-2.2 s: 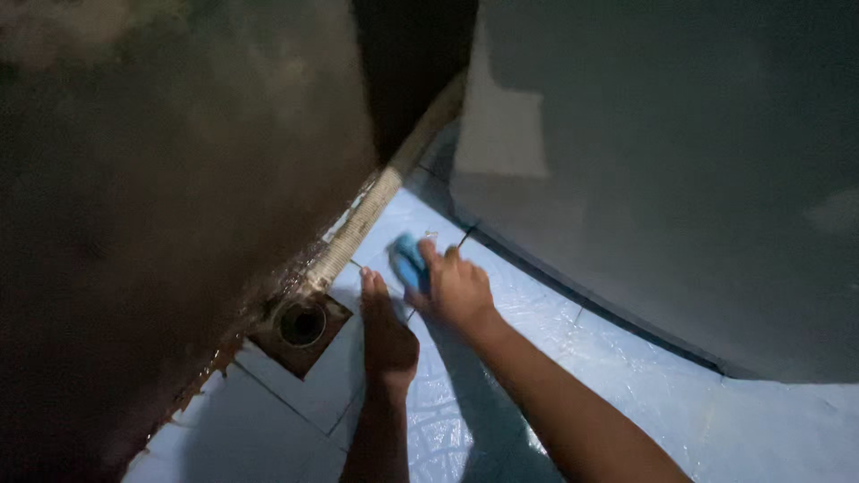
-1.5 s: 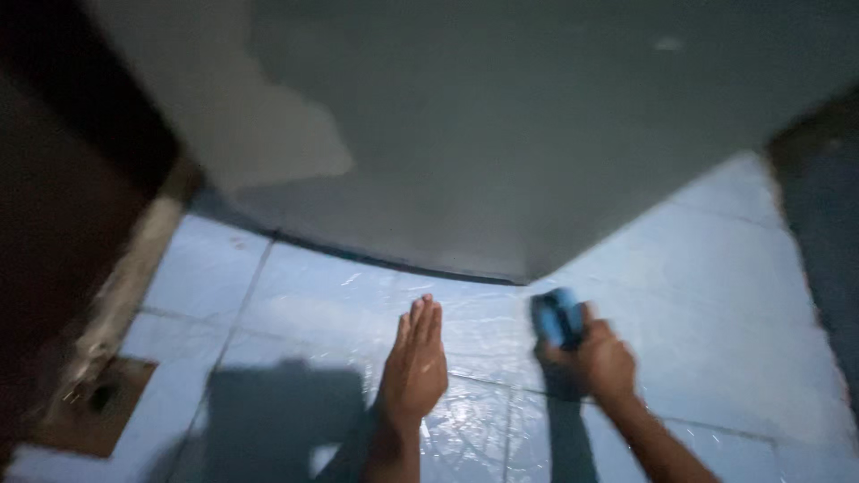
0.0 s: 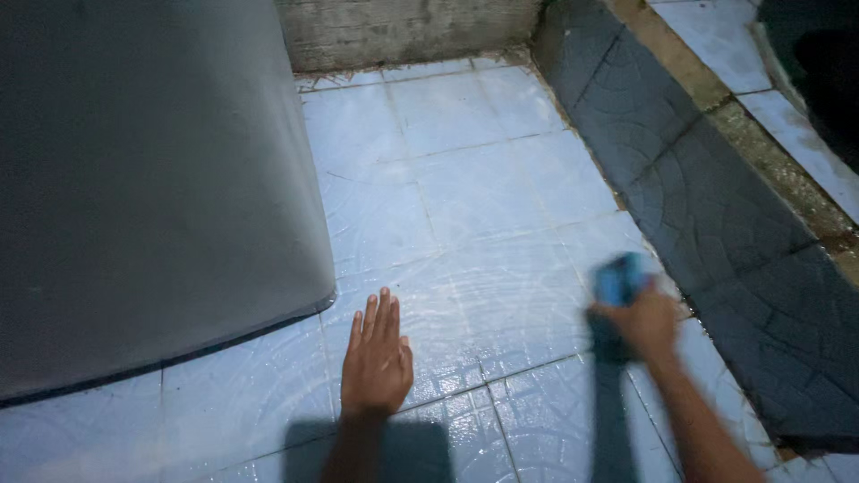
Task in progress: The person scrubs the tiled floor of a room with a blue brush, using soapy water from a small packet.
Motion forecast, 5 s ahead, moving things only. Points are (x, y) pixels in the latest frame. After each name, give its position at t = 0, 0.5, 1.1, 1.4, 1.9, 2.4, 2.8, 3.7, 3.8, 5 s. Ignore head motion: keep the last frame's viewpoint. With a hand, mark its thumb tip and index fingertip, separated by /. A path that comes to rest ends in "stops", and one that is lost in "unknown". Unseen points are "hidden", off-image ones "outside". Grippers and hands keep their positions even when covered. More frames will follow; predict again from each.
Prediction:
blue scrub brush: (621, 287) (631, 285) (582, 296) (591, 323) (680, 330) (627, 323) (634, 196) (565, 78) (569, 85) (575, 99)
left hand: (402, 340)/(391, 298) (399, 336)/(388, 296) (398, 330)/(378, 293) (403, 330)/(383, 291) (407, 337)/(383, 297) (498, 322)/(482, 281) (539, 273)/(521, 235) (545, 140)/(527, 107) (543, 123)/(525, 91) (545, 113)/(542, 67)
right hand: (588, 308)/(639, 293) (595, 310)/(647, 290) (560, 325)/(600, 307) (563, 355)/(598, 346) (639, 349)/(687, 344) (601, 349)/(649, 325) (622, 221)/(659, 198) (555, 105)/(585, 80) (557, 107)/(589, 81) (578, 117)/(582, 81)

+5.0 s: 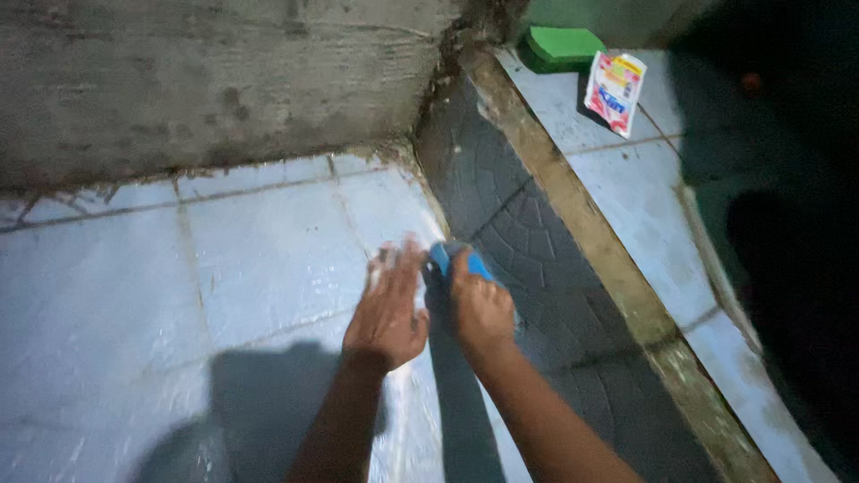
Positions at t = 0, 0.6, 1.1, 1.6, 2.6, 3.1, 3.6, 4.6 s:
blue scrub brush: (460, 271) (612, 382) (670, 385) outside outside (693, 403) (658, 451) outside
left hand: (419, 312)/(411, 248) (535, 375)/(535, 341) (545, 356)/(572, 356) (660, 456)/(661, 432) outside (617, 455)/(598, 410) outside outside
right hand: (465, 294)/(469, 248) (563, 396)/(558, 368) (607, 425)/(591, 375) outside/(712, 435) outside (632, 465)/(632, 441) outside/(590, 467) outside

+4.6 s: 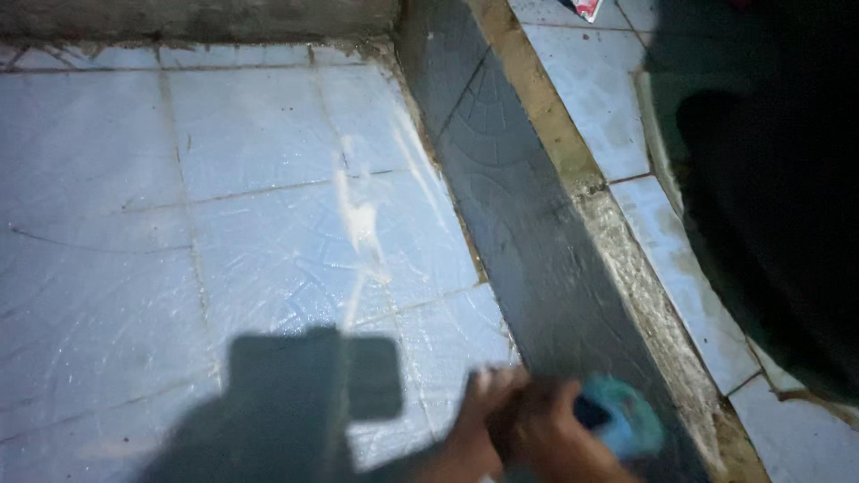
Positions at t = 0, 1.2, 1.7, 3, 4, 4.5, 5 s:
blue scrub brush: (600, 416) (514, 321) (570, 460) (547, 403) outside outside outside
left hand: (516, 411)/(512, 355) (513, 296)/(509, 291) (571, 437)/(561, 431) (536, 382)/(540, 375) outside (806, 456)/(827, 460) outside
right hand: (514, 385)/(507, 348) (495, 327)/(523, 292) (527, 438)/(555, 409) (513, 411)/(536, 368) (633, 455)/(677, 402) outside/(816, 422) outside

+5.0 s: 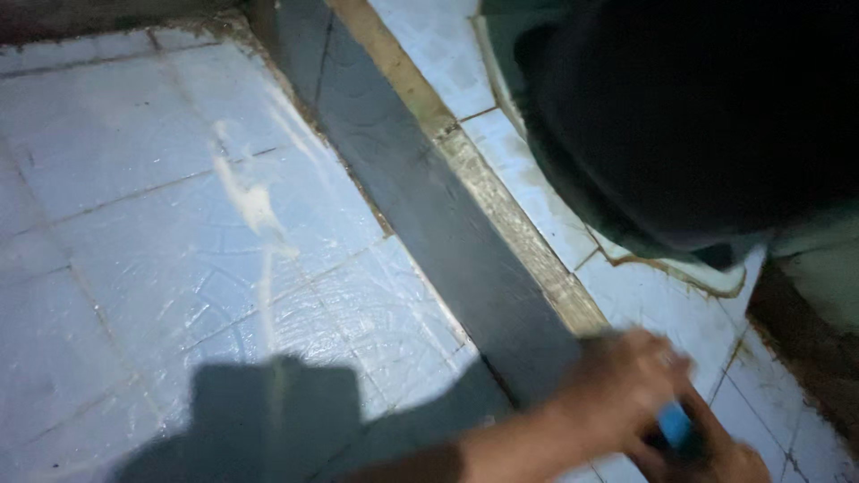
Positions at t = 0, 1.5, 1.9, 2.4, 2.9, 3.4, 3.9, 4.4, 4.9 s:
blue scrub brush: (675, 424) (503, 276) (540, 281) (564, 390) (589, 460) (579, 454) (499, 336) (502, 330) (524, 457)
left hand: (662, 409)/(675, 371) (488, 278)/(511, 254) (450, 283)/(467, 276) (450, 353)/(469, 343) (444, 360)/(458, 352) (470, 387)/(475, 376) (428, 353)/(444, 344) (430, 331)/(446, 309) (520, 441)/(516, 431)
right hand: (607, 399)/(649, 342) (522, 323)/(519, 264) (498, 314)/(501, 305) (506, 430)/(492, 399) (506, 464)/(494, 435) (497, 438)/(492, 423) (453, 382)/(451, 374) (452, 347)/(456, 339) (496, 459)/(516, 415)

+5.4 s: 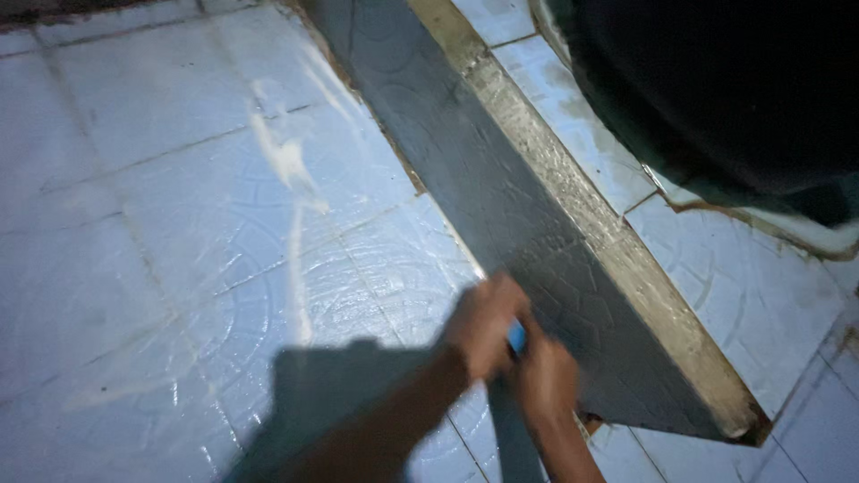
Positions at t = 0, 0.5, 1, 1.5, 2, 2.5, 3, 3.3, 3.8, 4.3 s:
blue scrub brush: (517, 337) (440, 220) (460, 229) (449, 238) (545, 352) (441, 314) (473, 369) (473, 255) (516, 304) (577, 290)
left hand: (510, 343)/(513, 311) (423, 236)/(423, 214) (453, 235)/(451, 216) (439, 237)/(439, 210) (538, 334)/(542, 316) (445, 297)/(438, 293) (468, 354)/(478, 338) (460, 270)/(471, 235) (504, 281)/(495, 282) (538, 285)/(551, 275)
right hand: (505, 358)/(526, 309) (433, 249)/(435, 212) (446, 254)/(472, 208) (442, 255)/(459, 245) (534, 370)/(560, 346) (442, 328)/(454, 277) (461, 376)/(482, 340) (455, 271)/(487, 247) (498, 336)/(513, 272) (555, 329)/(563, 263)

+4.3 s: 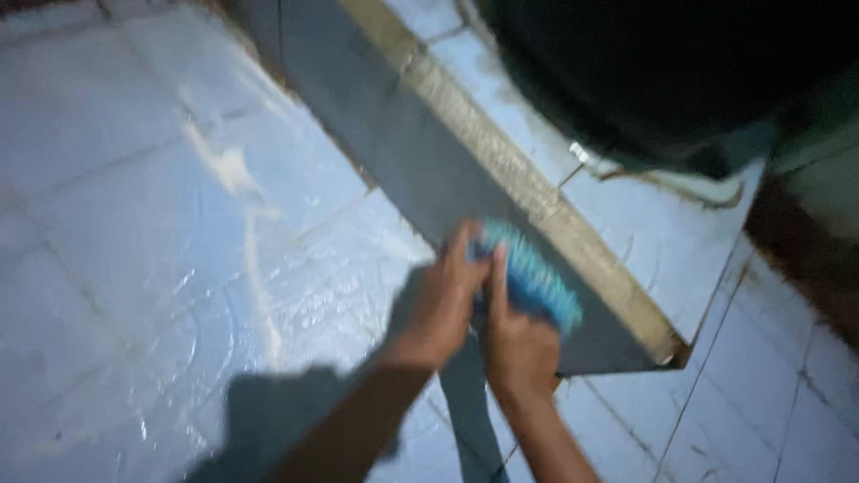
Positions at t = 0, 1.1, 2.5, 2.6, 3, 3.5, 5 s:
blue scrub brush: (521, 279) (560, 376) (538, 381) (519, 378) (433, 290) (416, 279) (239, 385)
left hand: (486, 280)/(497, 269) (531, 370)/(537, 365) (525, 361)/(529, 356) (516, 356)/(518, 351) (437, 275)/(437, 274) (410, 277)/(416, 259) (254, 369)/(242, 377)
right hand: (507, 317)/(506, 256) (548, 396)/(542, 349) (507, 396)/(533, 352) (495, 394)/(517, 346) (416, 310)/(440, 277) (399, 309)/(416, 263) (253, 396)/(256, 363)

